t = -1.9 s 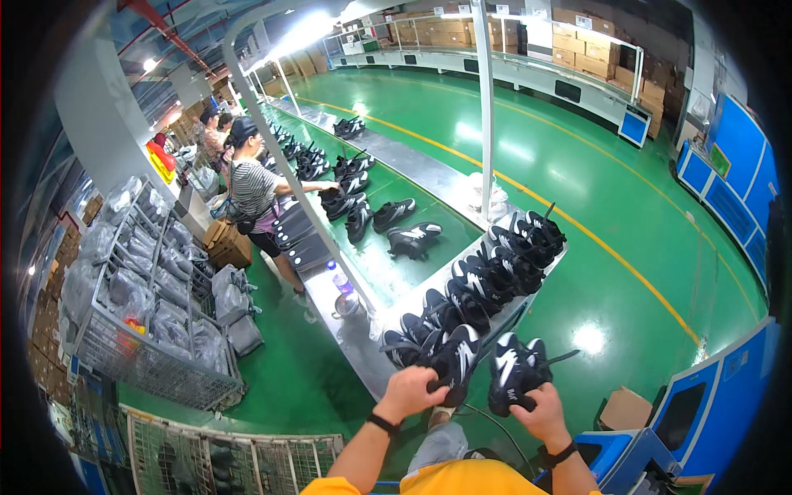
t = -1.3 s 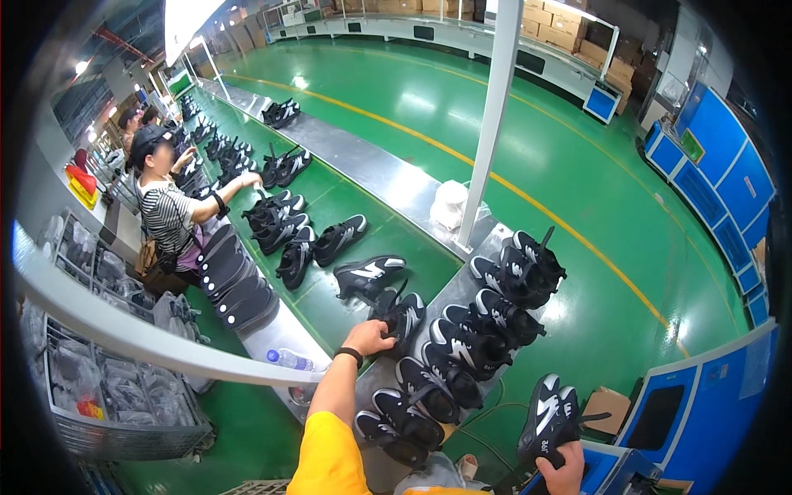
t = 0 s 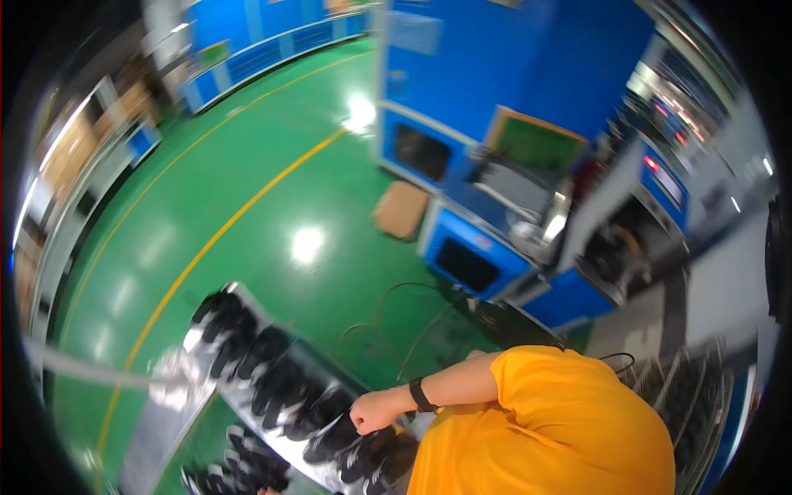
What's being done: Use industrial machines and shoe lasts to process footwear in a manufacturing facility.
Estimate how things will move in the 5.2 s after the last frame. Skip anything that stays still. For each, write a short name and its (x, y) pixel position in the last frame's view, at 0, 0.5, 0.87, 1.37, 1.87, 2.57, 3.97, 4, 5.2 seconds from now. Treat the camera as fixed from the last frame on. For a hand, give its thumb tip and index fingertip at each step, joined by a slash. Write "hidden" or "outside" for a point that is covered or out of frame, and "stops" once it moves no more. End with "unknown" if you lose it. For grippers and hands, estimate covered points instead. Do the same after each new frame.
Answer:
left hand: (263, 493)/(261, 492) (370, 346)/(359, 342) (464, 330)/(451, 330) (460, 317)/(457, 315) (497, 290)/(493, 294) (498, 289)/(494, 294) (579, 300)/(573, 301) (578, 298)/(572, 299) (570, 286)/(568, 289)
right hand: (361, 430)/(363, 426) (495, 327)/(496, 335) (524, 329)/(521, 336) (552, 404)/(549, 408) (519, 397)/(513, 403) (573, 351)/(569, 357) (600, 328)/(596, 326) (601, 329)/(596, 327) (585, 283)/(585, 281)

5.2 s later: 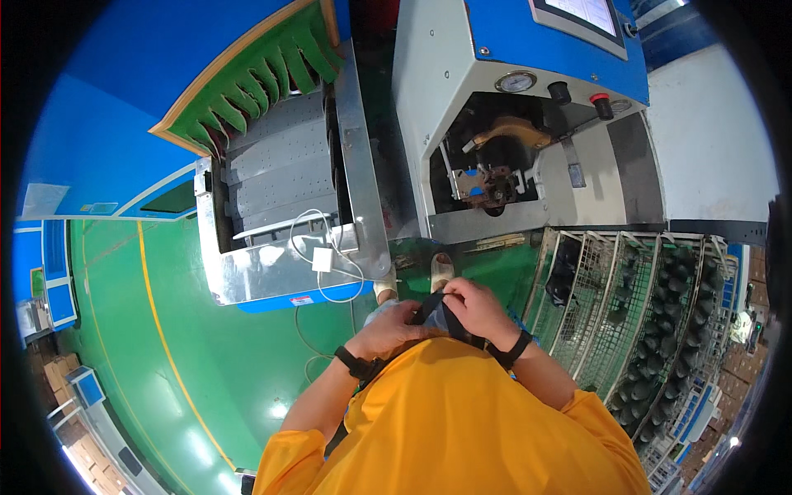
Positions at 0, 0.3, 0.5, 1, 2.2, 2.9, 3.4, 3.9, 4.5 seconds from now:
black sneaker with white markings: hidden hidden hidden (300, 95) (300, 95) (300, 95) (310, 95) (300, 81) (359, 144)
left hand: (424, 327)/(428, 309) (412, 309)/(417, 306) (400, 307)/(406, 312) (383, 306)/(391, 309) (361, 321)/(369, 332) (315, 215)/(319, 226) (320, 129)/(312, 126) (325, 109)/(290, 106) (361, 224)/(350, 192)
right hand: (448, 298)/(447, 288) (481, 277)/(478, 260) (468, 357)/(455, 352) (485, 333)/(480, 328) (455, 331)/(445, 325) (514, 88)/(522, 50) (486, 85)/(506, 52) (487, 96)/(508, 55) (386, 217)/(422, 148)

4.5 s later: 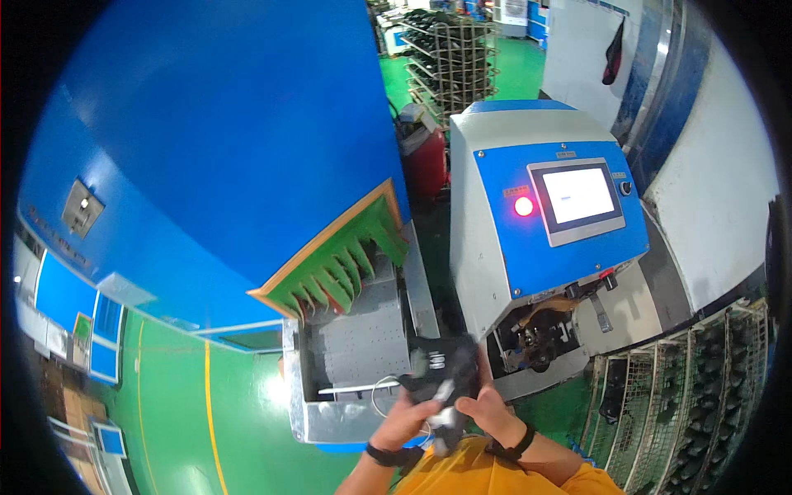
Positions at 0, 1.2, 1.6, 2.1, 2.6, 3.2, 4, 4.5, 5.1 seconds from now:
black sneaker with white markings: (443, 381) (589, 380) (581, 347) (554, 344) (561, 338) (526, 436) (549, 432) (536, 443) (337, 420)
left hand: (437, 402)/(425, 375) (550, 419)/(542, 414) (535, 430)/(531, 424) (527, 415)/(524, 415) (518, 401)/(514, 402) (511, 419)/(514, 423) (542, 433)/(533, 423) (507, 448)/(505, 430) (352, 445)/(335, 439)
right hand: (455, 401)/(477, 346) (583, 385)/(582, 348) (566, 353)/(572, 309) (543, 347)/(558, 309) (544, 369)/(562, 333) (549, 398)/(556, 379) (640, 452)/(648, 458) (651, 420)/(655, 418) (507, 291)/(514, 259)

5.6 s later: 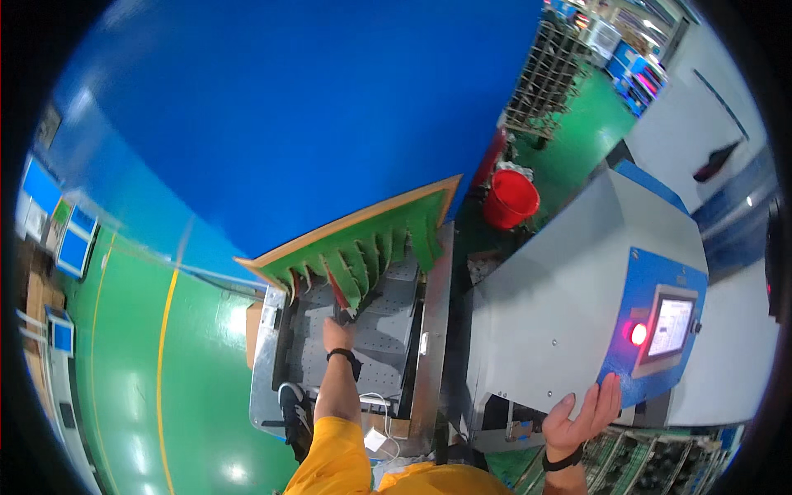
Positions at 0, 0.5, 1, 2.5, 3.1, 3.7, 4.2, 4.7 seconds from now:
black sneaker with white markings: (343, 311) (451, 444) (536, 490) (561, 423) outside (498, 484) (500, 493) (458, 480)
green shoe last: hidden hidden hidden hidden (543, 430) (566, 467) hidden hidden
left hand: (353, 325)/(337, 319) (424, 473)/(443, 450) outside/(515, 468) (500, 436)/(501, 442) (510, 472)/(510, 486) (502, 478)/(494, 472) (509, 491)/(498, 486) outside/(428, 489)
right hand: (574, 396)/(598, 378) (501, 471)/(512, 424) (535, 479)/(523, 456) (554, 411)/(586, 386) outside/(545, 477) (549, 492)/(565, 483) outside (554, 474)/(560, 472)

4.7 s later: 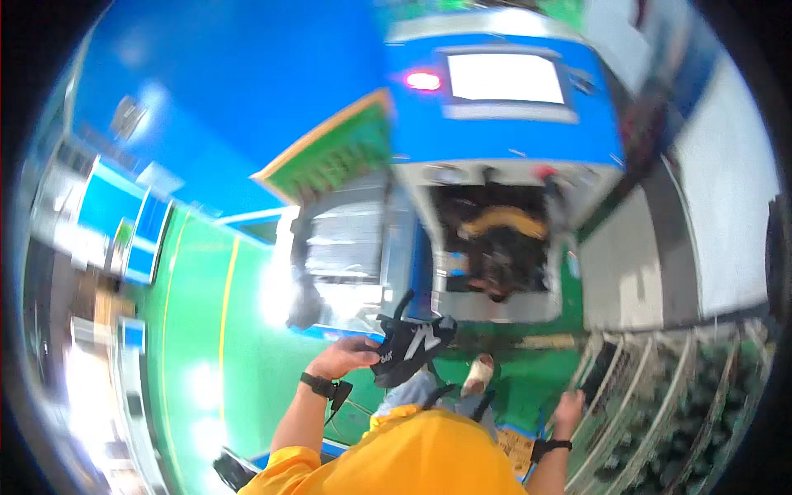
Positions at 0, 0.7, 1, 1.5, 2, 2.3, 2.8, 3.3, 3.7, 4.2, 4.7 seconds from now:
black sneaker with white markings: (303, 301) (303, 330) (286, 421) outside stops
black sneaker with white markings: (411, 346) (326, 330) (299, 416) outside stops
left hand: (376, 358)/(378, 351) (304, 354)/(300, 354) (274, 448)/(271, 450) outside (330, 373)/(332, 370) (363, 347)/(364, 345) (380, 335)/(382, 339) (356, 343)/(365, 343) (376, 402)/(382, 402) (386, 493)/(386, 492) outside
right hand: (570, 394)/(581, 394) (455, 353)/(461, 343) (418, 337)/(419, 330) (401, 332)/(405, 324) (437, 262)/(438, 250) (458, 184)/(459, 148) (430, 175)/(440, 138) (425, 160)/(432, 128) (436, 144)/(444, 116) (420, 146)/(437, 124) (352, 341)/(352, 329)

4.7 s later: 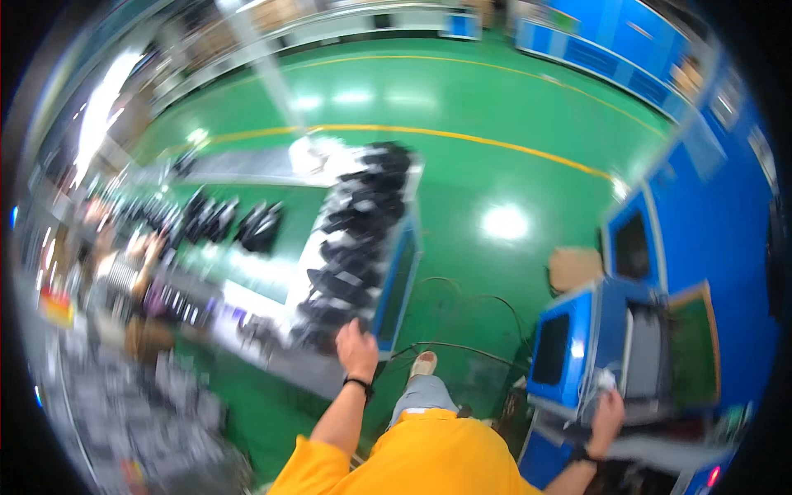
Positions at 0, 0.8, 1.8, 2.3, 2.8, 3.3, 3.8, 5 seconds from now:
pair of black and white sneakers: hidden hidden hidden hidden hidden outside outside (322, 343)
pair of black and white sneakers: hidden hidden hidden hidden hidden outside outside (378, 296)
left hand: (365, 334)/(352, 320) (478, 340)/(474, 338) (526, 470)/(526, 469) outside outside outside outside (360, 378)/(345, 384)
right hand: (603, 394)/(607, 389) (471, 441)/(470, 440) (458, 490)/(448, 489) outside outside outside outside (399, 348)/(398, 326)

